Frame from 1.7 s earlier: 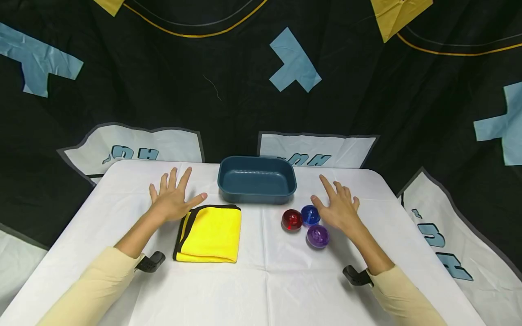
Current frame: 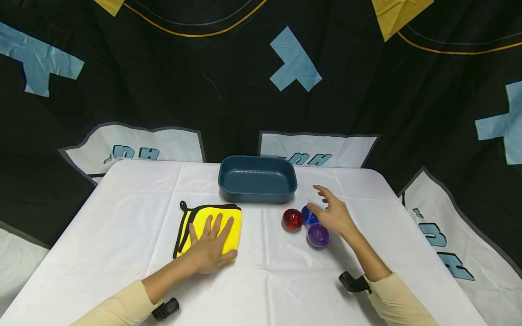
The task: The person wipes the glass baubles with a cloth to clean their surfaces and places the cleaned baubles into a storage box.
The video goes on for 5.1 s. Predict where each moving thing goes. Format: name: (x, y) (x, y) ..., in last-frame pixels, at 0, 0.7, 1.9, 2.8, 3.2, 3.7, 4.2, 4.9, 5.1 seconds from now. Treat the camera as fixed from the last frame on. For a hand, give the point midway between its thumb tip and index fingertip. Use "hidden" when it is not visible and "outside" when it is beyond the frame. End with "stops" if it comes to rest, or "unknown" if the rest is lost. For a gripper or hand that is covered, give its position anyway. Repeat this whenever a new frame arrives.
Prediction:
yellow cloth with black trim: (210, 228) (212, 224) (211, 216) (218, 217) (216, 220) (229, 209) (242, 199) stops
blue glass bauble: (309, 216) (309, 216) (310, 214) (310, 214) (312, 212) (314, 199) (298, 191) (275, 191) (269, 190)
left hand: (235, 235) (229, 229) (226, 218) (224, 209) (227, 199) (234, 184) (243, 173) stops
right hand: (313, 194) (313, 198) (311, 209) (309, 211) (312, 207) (315, 195) (299, 187) (274, 185) (269, 186)

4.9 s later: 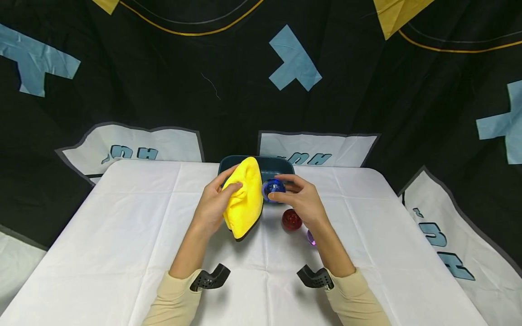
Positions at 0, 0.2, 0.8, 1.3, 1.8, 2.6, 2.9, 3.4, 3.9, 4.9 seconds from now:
blue glass bauble: (274, 191) (268, 190) (259, 190) stops
right hand: (274, 186) (268, 186) (258, 186) (258, 186) (258, 192) (258, 185) stops

